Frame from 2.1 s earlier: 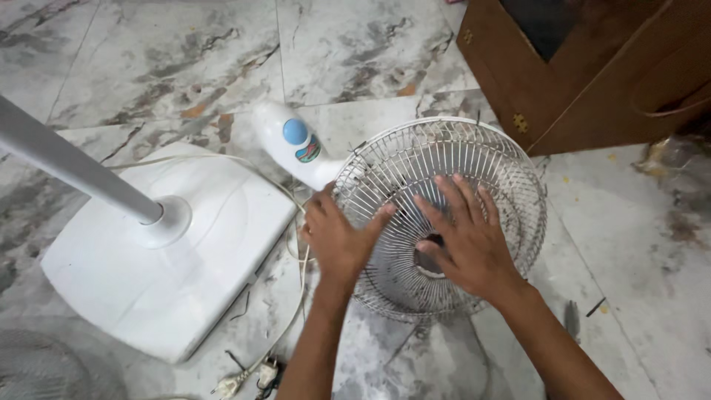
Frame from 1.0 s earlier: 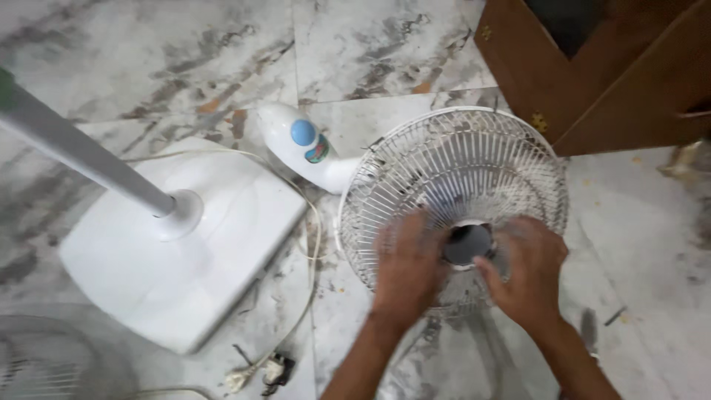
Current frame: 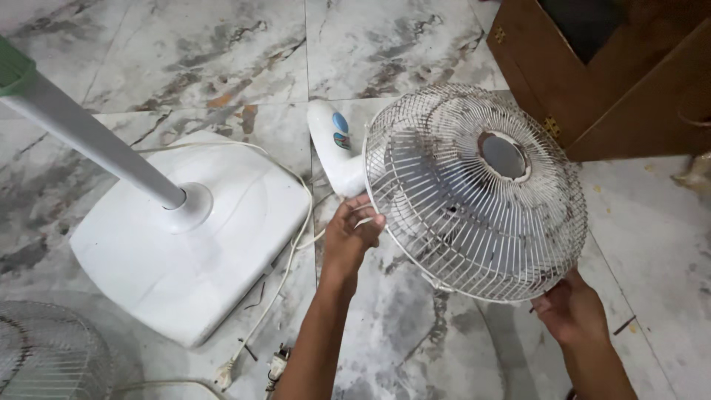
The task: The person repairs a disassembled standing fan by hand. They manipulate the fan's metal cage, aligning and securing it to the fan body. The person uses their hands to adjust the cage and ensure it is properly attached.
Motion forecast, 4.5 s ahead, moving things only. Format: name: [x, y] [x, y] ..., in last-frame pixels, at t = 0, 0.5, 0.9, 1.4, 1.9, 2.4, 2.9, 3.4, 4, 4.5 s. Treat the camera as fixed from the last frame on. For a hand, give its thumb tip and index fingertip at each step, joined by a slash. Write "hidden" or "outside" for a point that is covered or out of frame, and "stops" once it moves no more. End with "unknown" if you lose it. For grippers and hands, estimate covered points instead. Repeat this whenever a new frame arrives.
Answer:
left hand: [384, 215]/[373, 198] [416, 264]/[414, 261] [422, 263]/[418, 256] [413, 257]/[412, 252] [413, 258]/[413, 254] [419, 260]/[397, 253] [419, 257]/[397, 254] [417, 255]/[390, 245] [485, 220]/[466, 179] [487, 213]/[468, 170]
right hand: [570, 264]/[550, 255] [564, 265]/[546, 255] [554, 292]/[572, 292] [479, 300]/[484, 291] [474, 305]/[480, 292] [477, 300]/[483, 290] [476, 299]/[483, 290] [491, 224]/[515, 186] [482, 218]/[491, 178] [480, 212]/[491, 173]

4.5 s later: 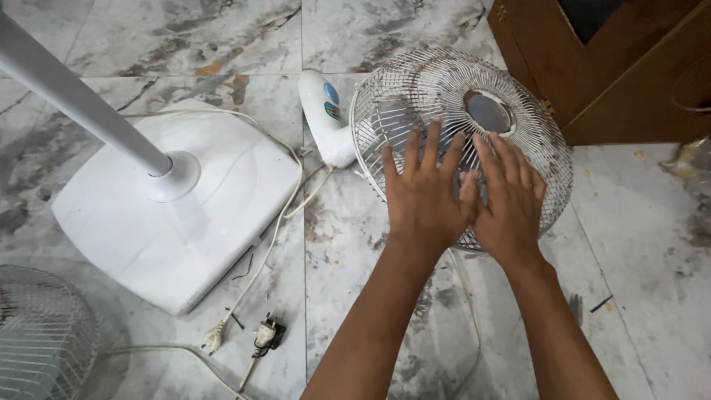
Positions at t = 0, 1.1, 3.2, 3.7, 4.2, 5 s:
white fan head with wire cage: [455, 149] [447, 146] [366, 156] [412, 152] [410, 157] [420, 156]
left hand: [472, 177]/[456, 133] [463, 178]/[450, 136] [400, 163]/[381, 134] [374, 171]/[362, 135] [366, 171]/[358, 136] [456, 167]/[405, 120]
right hand: [466, 177]/[479, 138] [462, 177]/[472, 139] [349, 170]/[344, 139] [375, 167]/[377, 128] [369, 171]/[374, 130] [364, 187]/[374, 134]

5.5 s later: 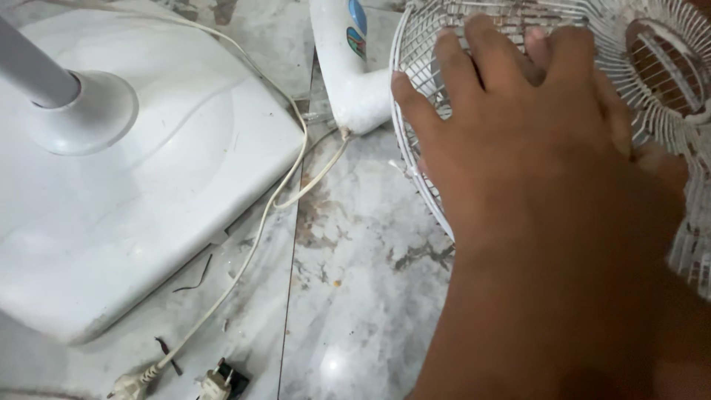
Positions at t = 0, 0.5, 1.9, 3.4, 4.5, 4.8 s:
white fan head with wire cage: [561, 117] [598, 127] [655, 124] [661, 124] [581, 122] [583, 128]
left hand: [643, 151]/[558, 44] [673, 146]/[573, 32] [677, 155]/[565, 42] [695, 154]/[576, 48] [644, 168]/[552, 55] [649, 164]/[556, 43]
right hand: [417, 176]/[459, 59] [427, 192]/[438, 84] [433, 190]/[518, 41] [621, 100]/[546, 52] [438, 207]/[499, 72] [425, 207]/[499, 69]

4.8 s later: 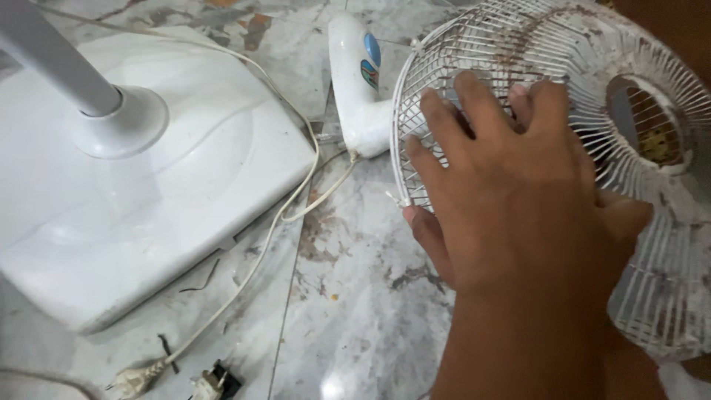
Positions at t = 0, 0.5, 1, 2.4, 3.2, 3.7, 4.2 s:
white fan head with wire cage: [555, 167] [558, 156] [575, 168] [616, 171] [623, 158] [646, 172] [643, 179]
left hand: [619, 199]/[532, 97] [612, 186]/[536, 112] [618, 184]/[535, 60] [568, 171]/[571, 89] [655, 213]/[627, 92] [665, 213]/[619, 96] [675, 221]/[612, 107]
right hand: [422, 229]/[482, 117] [433, 223]/[470, 123] [484, 129]/[489, 66] [598, 163]/[640, 93] [649, 241]/[707, 134] [578, 291]/[655, 157] [572, 306]/[660, 170]

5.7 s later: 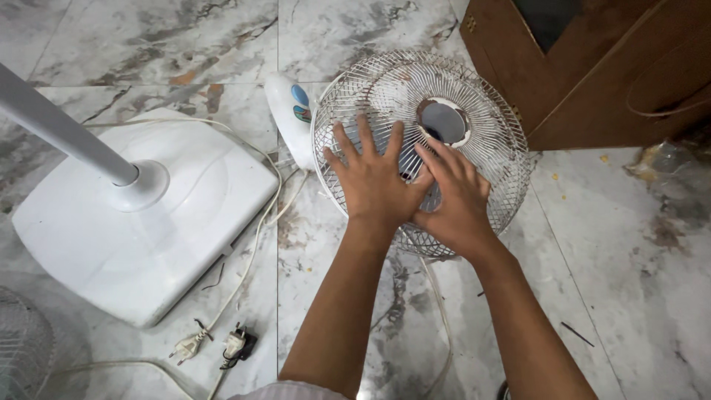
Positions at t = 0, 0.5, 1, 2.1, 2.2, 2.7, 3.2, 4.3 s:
white fan head with wire cage: [414, 153] [415, 152] [418, 153] [419, 156] [415, 156] [415, 164] stops
left hand: [433, 170]/[398, 121] [432, 168]/[396, 120] [434, 169]/[399, 119] [425, 166]/[392, 119] [403, 153]/[367, 111] [336, 119]/[315, 102] [321, 117]/[318, 124] [319, 130]/[320, 129]
right hand: [399, 220]/[418, 147] [396, 218]/[417, 146] [402, 216]/[421, 146] [426, 198]/[431, 146] [422, 184]/[432, 142] [419, 185]/[440, 158] [428, 184]/[442, 162] [358, 193]/[385, 146]

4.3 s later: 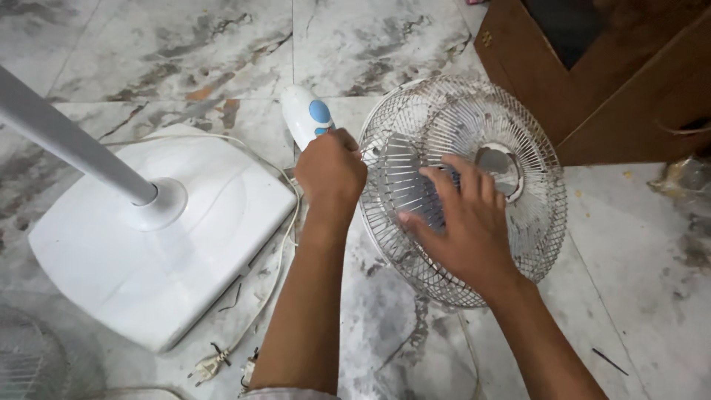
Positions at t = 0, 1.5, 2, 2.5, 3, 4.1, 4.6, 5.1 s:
white fan head with wire cage: [455, 191] [458, 184] [454, 185] [461, 199] [463, 217] [413, 227] stops
left hand: [353, 152]/[353, 151] [351, 161]/[353, 145] [356, 150]/[349, 149] [439, 140]/[395, 111] [465, 184]/[413, 123] [402, 155]/[387, 133] [397, 160]/[390, 144] [395, 168]/[384, 128]
right hand: [402, 220]/[427, 170] [401, 217]/[426, 169] [403, 218]/[424, 173] [436, 215]/[453, 203] [432, 228]/[451, 237] [471, 167]/[504, 146] [473, 171]/[500, 164] [475, 169]/[503, 163]

